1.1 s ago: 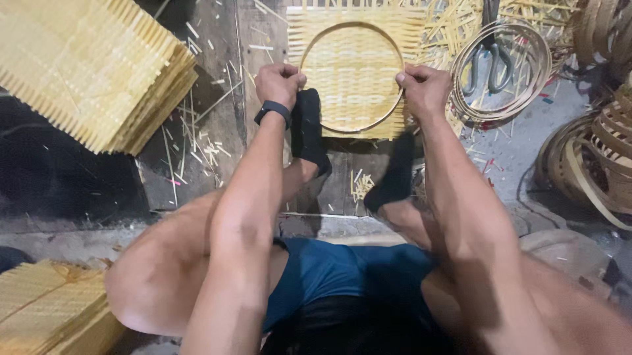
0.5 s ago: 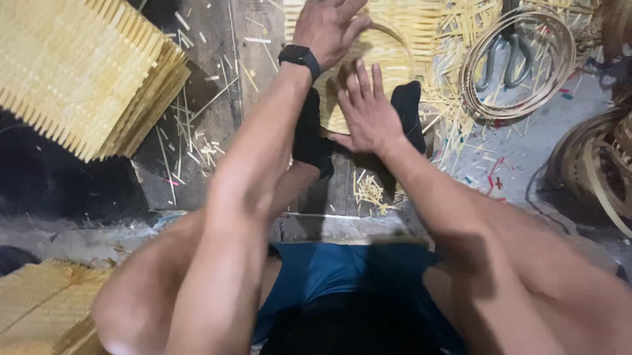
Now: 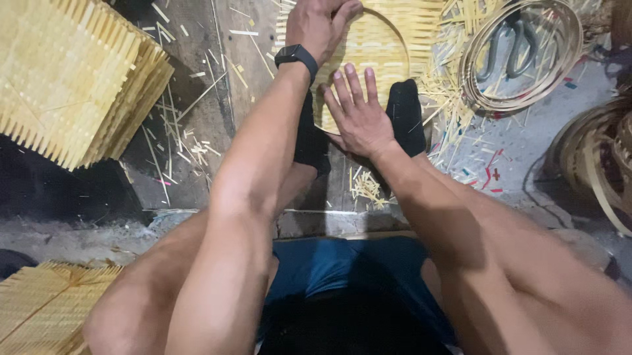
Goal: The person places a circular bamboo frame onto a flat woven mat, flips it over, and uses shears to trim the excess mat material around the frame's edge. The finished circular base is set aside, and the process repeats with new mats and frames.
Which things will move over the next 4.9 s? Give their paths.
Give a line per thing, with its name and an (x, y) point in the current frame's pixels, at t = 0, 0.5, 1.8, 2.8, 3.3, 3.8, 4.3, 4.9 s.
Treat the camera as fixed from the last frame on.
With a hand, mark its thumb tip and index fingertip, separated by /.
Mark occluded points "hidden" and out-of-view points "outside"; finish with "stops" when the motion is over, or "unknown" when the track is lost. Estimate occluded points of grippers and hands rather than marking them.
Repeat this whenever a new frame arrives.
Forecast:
circular bamboo frame: (357, 71) (357, 62) (352, 71) (355, 72) (364, 63) (341, 76) (355, 65) (360, 65)
woven bamboo mat: (357, 65) (357, 59) (351, 71) (355, 67) (364, 59) (342, 73) (354, 63) (359, 63)
round wooden mold with handle: hidden hidden hidden hidden (365, 61) (341, 73) (353, 65) (360, 65)
bundle of thin bamboo rings: (521, 55) (521, 55) (521, 55) (521, 55) (521, 55) (568, 92) outside outside
left hand: (357, 4)/(352, 1) outside/(336, 4) outside/(339, 3) (306, 48)/(300, 51) (366, 110)/(369, 105) (357, 106)/(326, 43) (260, 87)/(225, 64) (381, 92)/(330, 48)
right hand: (332, 130)/(328, 86) (336, 121)/(327, 79) outside outside (481, 125)/(509, 100) (485, 105)/(534, 86) (340, 100)/(332, 33) (460, 48)/(493, 28)

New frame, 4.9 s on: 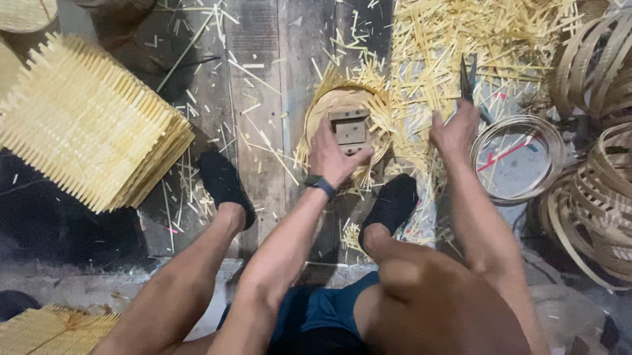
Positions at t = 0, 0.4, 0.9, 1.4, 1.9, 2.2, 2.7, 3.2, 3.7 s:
circular bamboo frame: (346, 130) (339, 116) (342, 122) (349, 129) (351, 130) (351, 134) (348, 141) (344, 138) (342, 136)
woven bamboo mat: (346, 128) (339, 116) (342, 120) (349, 127) (351, 130) (351, 134) (347, 137) (343, 136) (342, 134)
round wooden mold with handle: (346, 130) (340, 116) (343, 121) (349, 129) (351, 130) (352, 134) (349, 140) (346, 137) (343, 136)
large metal shears: (468, 97) (466, 109) (454, 123) (400, 125) (407, 121) (398, 116) stops
left hand: (365, 151)/(321, 118) (359, 135)/(328, 102) (357, 146)/(333, 98) (357, 153)/(346, 101) (346, 158)/(358, 108) (349, 159)/(363, 112) (344, 154)/(346, 108) (352, 156)/(337, 114) (358, 163)/(353, 124)
right hand: (433, 115)/(459, 100) (443, 139)/(476, 129) (432, 148)/(438, 142) (405, 143)/(427, 132) (404, 137)/(431, 130) (402, 132)/(424, 124) (410, 133)/(429, 129) (413, 132)/(429, 128) (404, 133)/(424, 129)

